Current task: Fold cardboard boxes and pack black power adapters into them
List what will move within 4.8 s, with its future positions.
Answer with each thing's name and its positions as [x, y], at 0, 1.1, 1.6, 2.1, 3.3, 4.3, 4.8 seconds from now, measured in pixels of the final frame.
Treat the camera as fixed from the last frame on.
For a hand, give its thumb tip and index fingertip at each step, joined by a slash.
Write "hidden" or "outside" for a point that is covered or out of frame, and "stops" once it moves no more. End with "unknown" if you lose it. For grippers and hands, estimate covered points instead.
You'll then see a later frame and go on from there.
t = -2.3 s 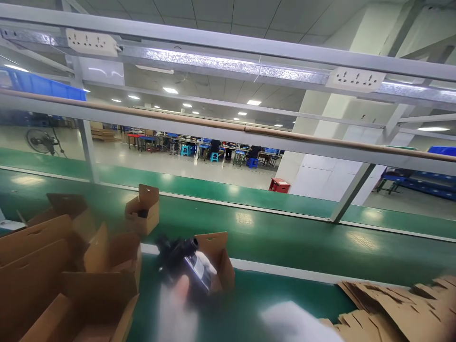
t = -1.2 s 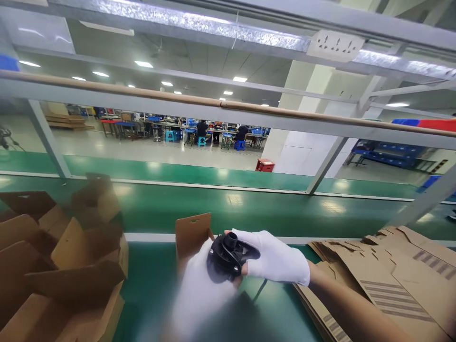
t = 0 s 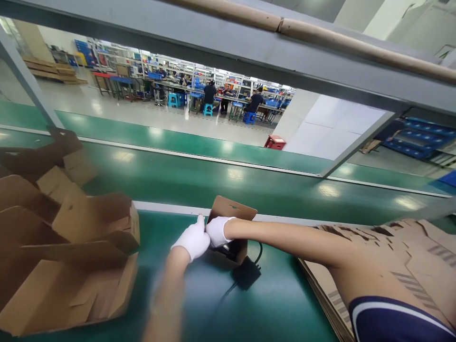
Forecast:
small brown cardboard box: [231, 231] [226, 234] [222, 246] [219, 254] [224, 266] [225, 267] [226, 273]
black power adapter unit with cable: [228, 247] [240, 257] [246, 270] [243, 286] [217, 278] [212, 280] [231, 290]
left hand: [205, 234]/[202, 215] [230, 240]/[230, 230] [229, 252]/[222, 254] [225, 251]/[215, 261] [237, 305]/[224, 274] [219, 310]/[230, 290] outside/[211, 322]
right hand: [212, 246]/[212, 241] [260, 284]/[250, 280] [291, 300]/[256, 317] [294, 299]/[275, 322] [233, 263]/[221, 251] unknown

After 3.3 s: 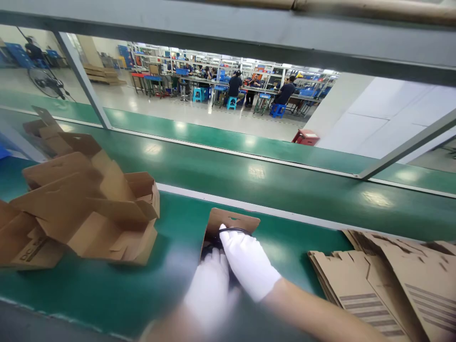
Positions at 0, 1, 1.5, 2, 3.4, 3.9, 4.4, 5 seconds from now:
small brown cardboard box: [227, 242] [228, 243] [228, 247] [246, 217] [183, 159] stops
black power adapter unit with cable: [217, 247] [212, 243] [231, 243] [251, 217] [184, 160] stops
brown cardboard box with printed stripes: [420, 293] [420, 293] [420, 293] [420, 293] [429, 308] [290, 261] [268, 289] [242, 291]
left hand: [236, 279]/[228, 252] [220, 279]/[232, 266] [209, 304]/[211, 284] [234, 243]/[225, 208] [255, 219]/[248, 204] [243, 242]/[247, 225] [226, 259]/[219, 222] [224, 270]/[214, 244]

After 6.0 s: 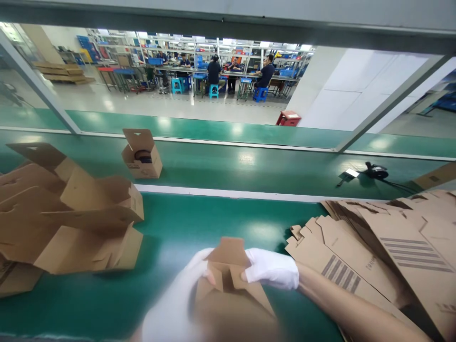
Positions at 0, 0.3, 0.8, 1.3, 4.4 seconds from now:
brown cardboard box with printed stripes: [232, 294] [237, 312] [209, 294] [209, 244] [187, 217]
black power adapter unit with cable: [376, 172] [376, 172] [376, 172] [376, 172] [251, 225]
left hand: [218, 339]/[217, 285] outside/[219, 284] [193, 267]/[196, 239] unknown

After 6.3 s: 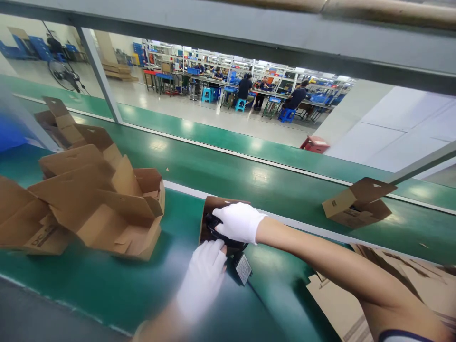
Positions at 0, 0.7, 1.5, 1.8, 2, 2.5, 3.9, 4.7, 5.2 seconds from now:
brown cardboard box with printed stripes: [217, 226] [220, 225] [230, 227] [228, 229] [228, 230] hidden [231, 220] [233, 217] [244, 225]
black power adapter unit with cable: [222, 231] [224, 236] [269, 256] [268, 256] [248, 247] [239, 228] [224, 215] [229, 212] [246, 228]
left hand: [220, 262]/[227, 247] [228, 278]/[231, 254] [228, 259]/[232, 233] [234, 261]/[231, 228] [229, 257]/[227, 231] unknown
right hand: [217, 225]/[219, 222] [211, 240]/[216, 238] outside/[261, 340] [284, 263]/[265, 257] [261, 234]/[262, 225] [228, 229]/[224, 228] [223, 238]/[224, 239] [231, 238]/[229, 229] [274, 258]/[258, 244]

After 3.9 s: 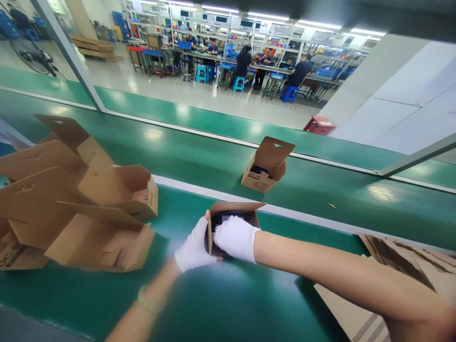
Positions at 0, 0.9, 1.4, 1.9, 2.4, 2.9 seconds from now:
brown cardboard box with printed stripes: [232, 228] [235, 227] [253, 243] [309, 188] [348, 181] [348, 181]
black power adapter unit with cable: [222, 231] [228, 234] [251, 248] [305, 191] [348, 181] [348, 181]
flat cardboard box blank: outside outside outside outside outside [365, 281]
left hand: [220, 258]/[208, 211] [222, 259]/[212, 213] [227, 254]/[217, 214] [281, 204]/[270, 190] [284, 236]/[276, 221] unknown
right hand: [223, 240]/[224, 241] [232, 243]/[229, 231] [285, 274]/[264, 255] [400, 301]/[394, 291] [368, 265]/[371, 261] [398, 242]/[376, 228]

